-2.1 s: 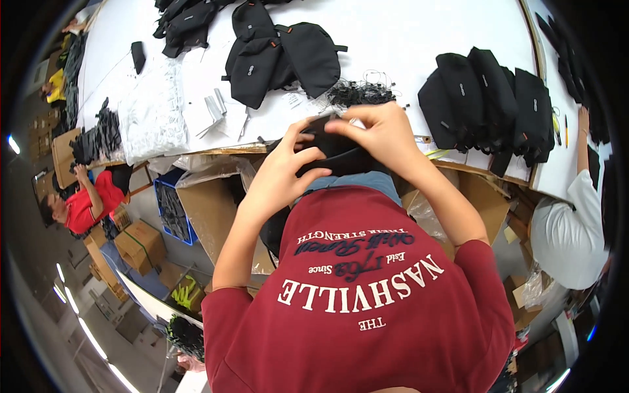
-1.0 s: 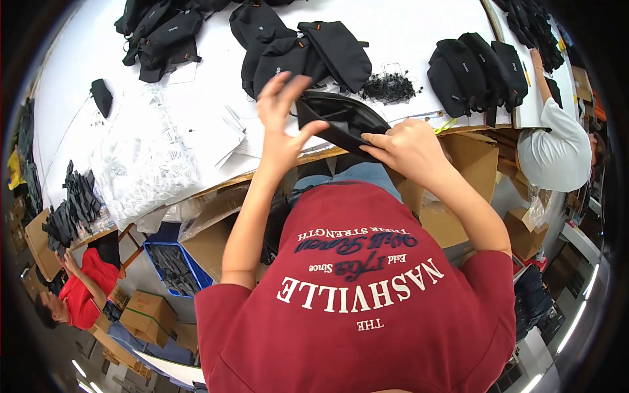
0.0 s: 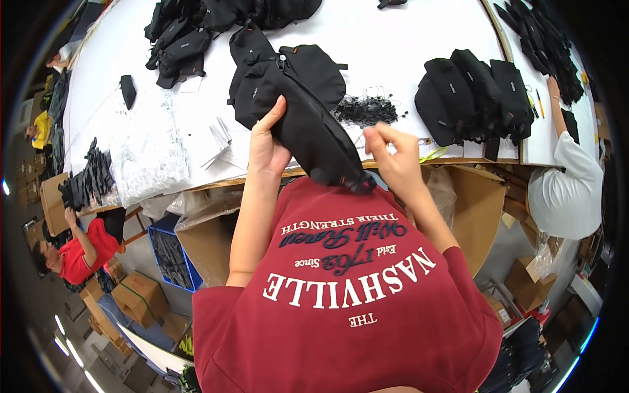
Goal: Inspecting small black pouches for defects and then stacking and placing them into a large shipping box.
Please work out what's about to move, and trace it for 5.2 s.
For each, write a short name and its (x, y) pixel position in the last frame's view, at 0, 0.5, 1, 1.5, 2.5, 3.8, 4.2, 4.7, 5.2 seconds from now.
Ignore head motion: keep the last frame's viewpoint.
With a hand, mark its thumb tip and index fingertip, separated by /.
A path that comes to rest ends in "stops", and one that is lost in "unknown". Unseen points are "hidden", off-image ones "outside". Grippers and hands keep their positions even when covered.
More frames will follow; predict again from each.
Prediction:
black zip pouch: (314, 128) (324, 143) (326, 145) (339, 143) (336, 133) (507, 79) stops
thin black tag string: hidden hidden hidden hidden hidden hidden hidden (375, 91) (390, 80)
left hand: (277, 99)/(287, 90) (290, 113)/(290, 99) (305, 89)/(318, 78) (314, 82)/(322, 76) (283, 107)/(283, 91) (264, 124)/(243, 115) (242, 140)/(226, 133) (217, 139)/(191, 142) (199, 141)/(172, 151)
right hand: (362, 131)/(372, 147) (351, 140)/(349, 127) (362, 89)/(358, 78) (360, 107)/(359, 98) (394, 126)/(385, 118) (539, 109)/(536, 104) (520, 91)/(526, 88) (378, 86)/(382, 86) (396, 74)/(403, 78)

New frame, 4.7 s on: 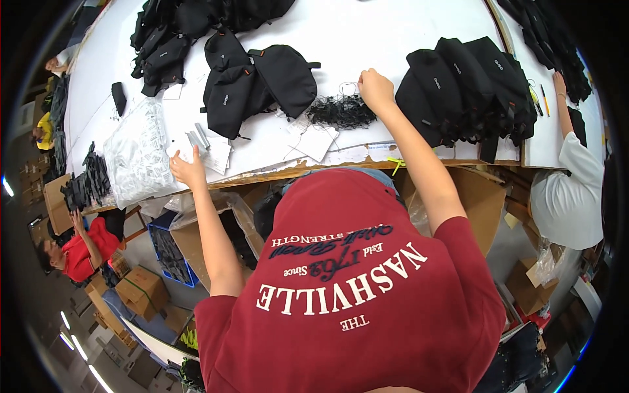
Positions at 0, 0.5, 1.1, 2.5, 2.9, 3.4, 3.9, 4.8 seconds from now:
black zip pouch: (288, 79) (288, 79) (288, 79) (288, 79) (286, 60) (298, 125) (309, 137) (311, 149)
black card hang tag: hidden (171, 155) (265, 139) (311, 118) (326, 124) (321, 150) (321, 167) (329, 188)
thin black tag string: (356, 86) (362, 76) (305, 124) (318, 122) (330, 129) (310, 143) (279, 167) (309, 152)
left hand: (198, 145)/(175, 149) (183, 148)/(159, 158) (271, 140)/(261, 130) (261, 70)/(259, 61) (255, 58)/(244, 45) (298, 132)/(300, 124) (263, 176)/(264, 171) (302, 162)/(299, 160)
right hand: (358, 81)/(363, 81) (369, 68)/(377, 72) (318, 125)/(320, 122) (315, 126)/(320, 130) (333, 128)/(333, 130) (312, 135)/(315, 131) (351, 146)/(349, 135) (320, 149)/(315, 151)

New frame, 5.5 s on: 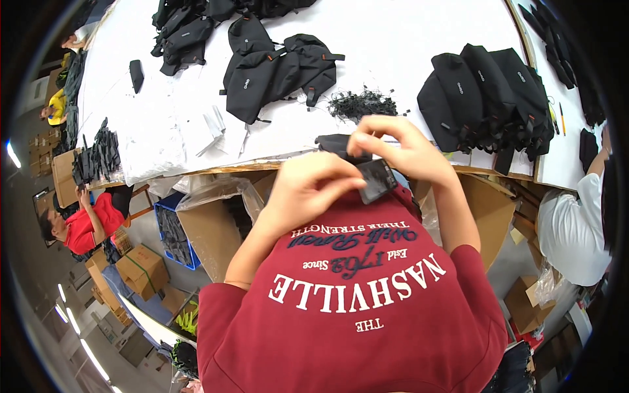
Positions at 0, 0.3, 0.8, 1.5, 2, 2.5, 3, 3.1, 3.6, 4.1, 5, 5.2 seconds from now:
black zip pouch: (339, 147) (355, 161) (333, 140) (309, 144) (333, 162) (346, 152) (335, 148) (337, 148) (343, 120) (320, 126) (333, 156) (314, 139)
black card hang tag: (376, 181) (397, 193) (387, 189) (443, 156) (396, 67) (339, 136) hidden hidden hidden hidden hidden hidden
left hand: (357, 186)/(354, 175) (367, 186)/(364, 174) (324, 157)/(328, 145) (296, 148)/(289, 141) (318, 177)/(312, 165) (333, 158)/(331, 146) (302, 102)/(297, 94) (302, 101)/(296, 94) (325, 114)/(318, 92) (272, 94)/(281, 77) (317, 88)/(331, 80) (269, 61)/(289, 60)
right hand: (353, 157)/(358, 159) (364, 171)/(366, 160) (375, 149)/(371, 143) (471, 143)/(424, 111) (402, 67)/(392, 82) (352, 151)/(368, 144) (361, 165)/(369, 155) (362, 163)/(371, 154) (374, 146)/(379, 138) (359, 153)/(354, 127) (347, 97)/(354, 90) (342, 149)/(343, 142)

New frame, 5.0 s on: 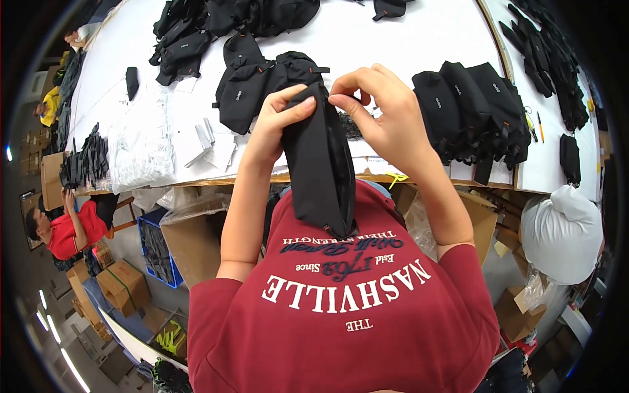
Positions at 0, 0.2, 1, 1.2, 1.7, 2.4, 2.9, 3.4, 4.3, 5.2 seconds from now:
black zip pouch: (319, 162) (300, 148) (284, 139) (301, 123) (323, 148) (501, 89) (489, 85) stops
black card hang tag: hidden hidden hidden hidden hidden hidden (189, 141) (187, 143) (312, 132) (327, 135)
thin black tag string: hidden hidden hidden hidden hidden hidden (357, 94) (359, 87) (325, 104) (336, 114)
left hand: (307, 98)/(319, 92) (264, 72)/(282, 73) (248, 74)/(261, 72) (245, 86)/(257, 77) (303, 150)/(291, 131) (212, 141)/(191, 138) (188, 146)/(184, 147) (189, 145)/(184, 146) (315, 131)/(317, 100) (269, 77)/(261, 65)
right hand: (334, 103)/(341, 98) (328, 151)/(330, 145) (326, 181)/(333, 173) (343, 141)/(347, 125) (366, 146)/(364, 112) (515, 104)/(521, 105) (361, 94)/(364, 92) (364, 76)/(366, 78) (330, 111)/(335, 110) (342, 110)/(339, 119)

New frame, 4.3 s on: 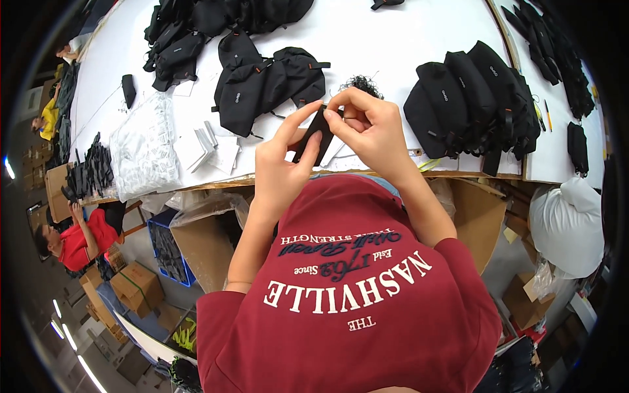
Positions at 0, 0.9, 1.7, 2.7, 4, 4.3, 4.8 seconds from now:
black zip pouch: (240, 100) (237, 102) (312, 143) (324, 167) (334, 160) (335, 173) (337, 160)
black card hang tag: (314, 138) (330, 137) hidden (329, 132) (357, 147) (352, 157) (361, 173)
thin black tag string: (325, 108) (338, 115) (311, 131) (334, 139) hidden (315, 136) (328, 152)
left hand: (318, 136)/(317, 104) (267, 76)/(257, 64) (299, 141)/(302, 134) (321, 146)/(320, 141) (326, 156)/(322, 150) (308, 142)/(307, 139) (324, 156)/(320, 157)
right hand: (331, 115)/(337, 114) (344, 110)/(342, 119) (321, 139)/(322, 134) (344, 138)/(347, 127) (342, 159)/(328, 117) (336, 175)/(329, 144) (339, 154)/(338, 150)

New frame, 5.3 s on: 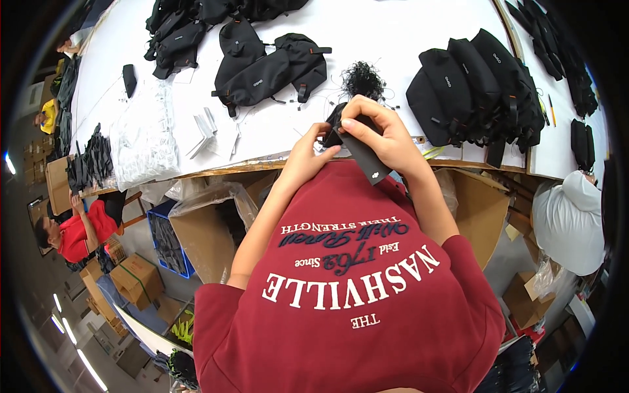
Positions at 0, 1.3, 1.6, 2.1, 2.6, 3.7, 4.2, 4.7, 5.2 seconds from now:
black zip pouch: (334, 130) (339, 143) (335, 143) (329, 130) (334, 129) (340, 135) (351, 147) (339, 137) (334, 111)
black card hang tag: (366, 151) (454, 168) (449, 175) (438, 95) (432, 68) (411, 54) hidden hidden hidden
thin black tag string: hidden hidden hidden (394, 84) (395, 90) (401, 99) hidden hidden hidden
left hand: (337, 147)/(331, 130) (324, 151)/(320, 144) (319, 147)/(317, 141) (318, 138)/(309, 134) (321, 141)/(315, 135) (322, 151)/(318, 140) (346, 154)/(347, 141) (220, 65)/(217, 61) (217, 74)/(211, 66)
right hand: (348, 125)/(349, 130) (443, 161)/(441, 133) (447, 169)/(437, 150) (417, 89)/(431, 80) (435, 72)/(433, 74) (411, 53)/(408, 67) (352, 137)/(366, 137) (361, 159)/(368, 146) (360, 130)/(367, 124)

